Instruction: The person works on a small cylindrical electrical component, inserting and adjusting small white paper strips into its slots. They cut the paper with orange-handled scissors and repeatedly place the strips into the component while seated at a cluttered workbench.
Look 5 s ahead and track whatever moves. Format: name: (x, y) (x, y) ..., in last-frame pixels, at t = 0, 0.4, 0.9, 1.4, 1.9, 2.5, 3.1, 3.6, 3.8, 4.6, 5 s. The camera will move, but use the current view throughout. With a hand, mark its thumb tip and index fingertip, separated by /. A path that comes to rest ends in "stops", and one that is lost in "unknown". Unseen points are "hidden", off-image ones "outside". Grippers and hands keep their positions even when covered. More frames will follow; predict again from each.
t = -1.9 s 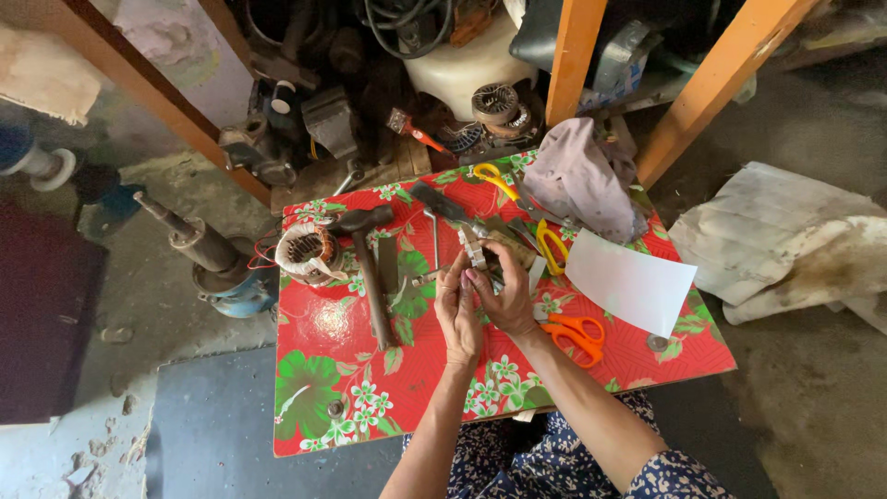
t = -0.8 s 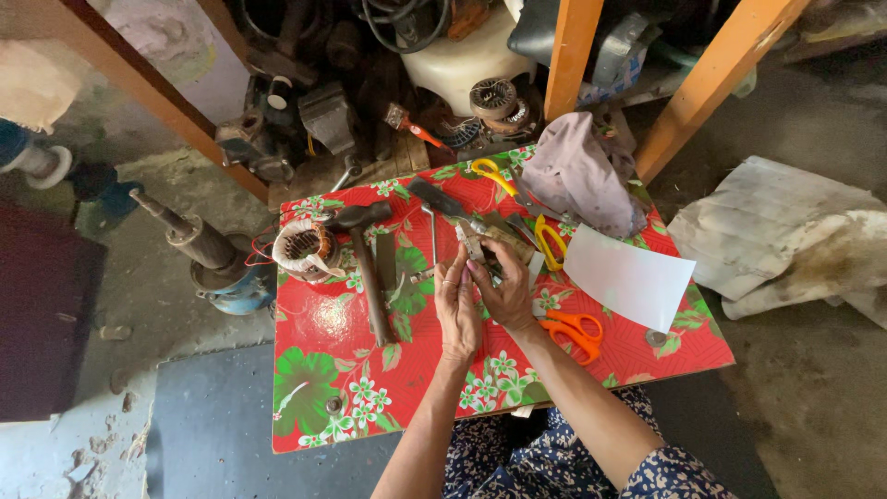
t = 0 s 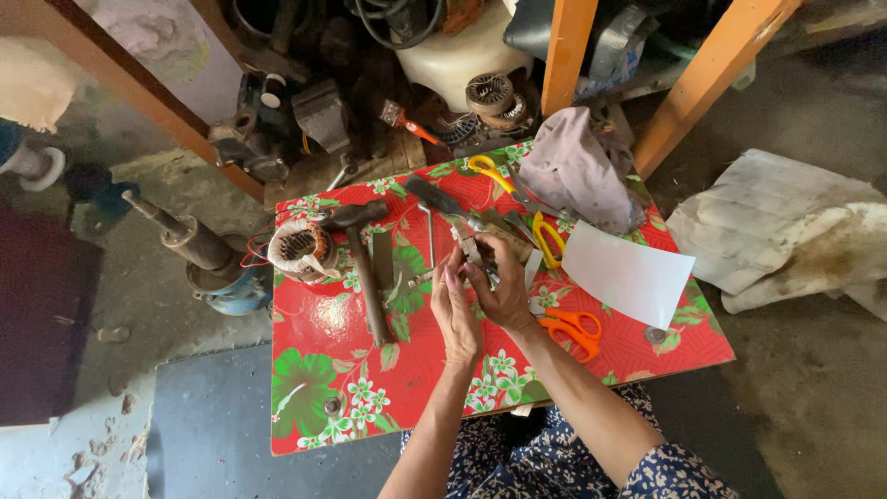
left hand: (450, 273)/(456, 244) (458, 275)/(459, 249) (443, 261)/(460, 250) (453, 249)/(453, 244) (453, 250)/(454, 255) (452, 258)/(462, 246) (479, 284)/(460, 247) (486, 285)/(456, 249) (480, 293)/(455, 253) (475, 293)/(450, 254) (483, 292)/(457, 250)

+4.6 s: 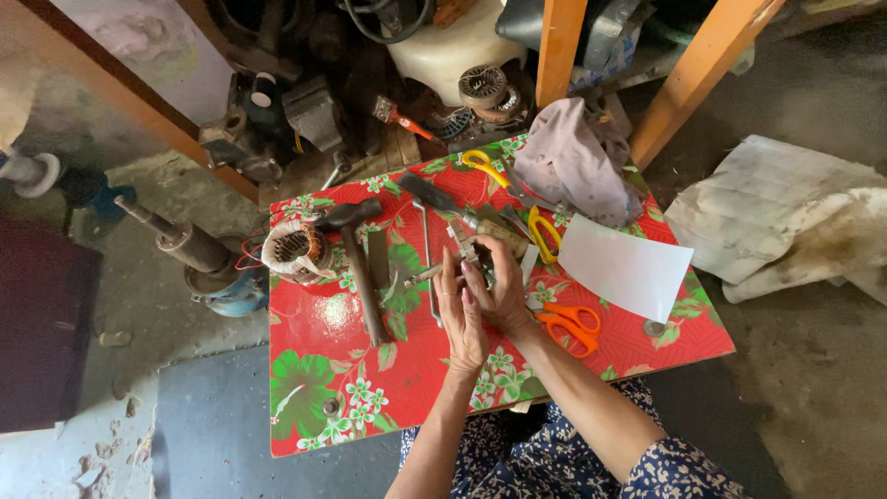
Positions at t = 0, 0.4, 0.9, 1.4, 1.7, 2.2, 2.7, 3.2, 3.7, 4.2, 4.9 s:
round slotted metal stator core: (474, 258) (472, 260) (474, 260) (473, 257) (472, 252) (448, 267) (449, 262) (446, 263) (446, 269) (449, 274) (444, 267)
small white paper strip: (452, 231) (451, 233) (451, 232) (449, 231) (449, 233) hidden hidden hidden hidden (457, 282) (476, 299)
left hand: (469, 289)/(444, 249) (478, 287)/(450, 244) (480, 285)/(452, 244) (476, 287)/(448, 243) (435, 272)/(420, 252) (427, 265)/(424, 247) (404, 254)/(413, 240) (414, 266)/(429, 245) (412, 265)/(432, 248) (405, 266)/(423, 249) (470, 296)/(474, 300)
right hand: (469, 263)/(478, 236) (470, 263)/(477, 241) (471, 262)/(478, 240) (469, 261)/(483, 235) (472, 259)/(488, 229) (460, 261)/(465, 253) (458, 260)/(466, 249) (446, 261)/(446, 253) (443, 268)/(445, 266) (466, 278)/(470, 276) (510, 301)/(510, 294)

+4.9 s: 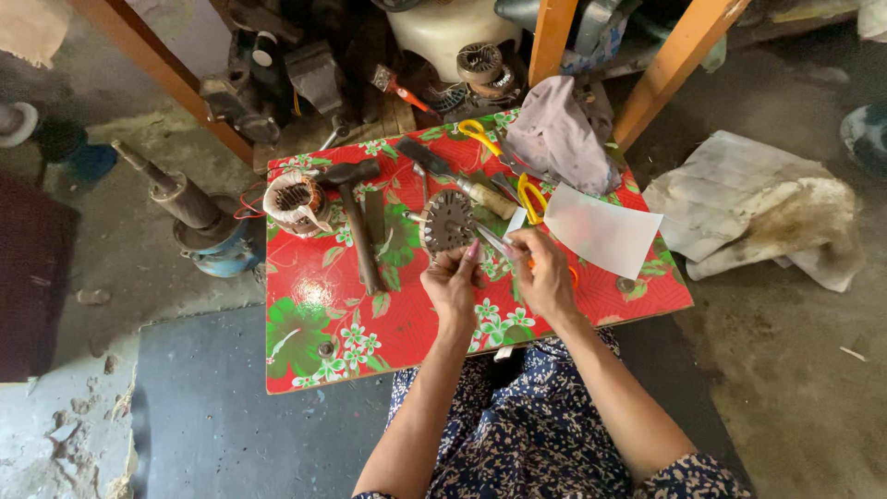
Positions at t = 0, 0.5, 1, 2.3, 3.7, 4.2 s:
orange-handled scissors: (524, 261) (523, 270) (542, 288) (513, 265) stops
small white paper strip: (478, 251) (483, 256) (488, 247) (487, 218) (490, 219) (496, 226)
left hand: (474, 247)/(476, 252) (471, 254)/(475, 256) (479, 244)/(483, 248) (481, 219)/(486, 220) (481, 215)/(487, 217) (488, 219)/(495, 223)
right hand: (511, 251)/(512, 245) (552, 295)/(545, 264) (548, 316)/(555, 287) (505, 300)/(523, 268) (516, 297)/(522, 268) (520, 296)/(526, 268)

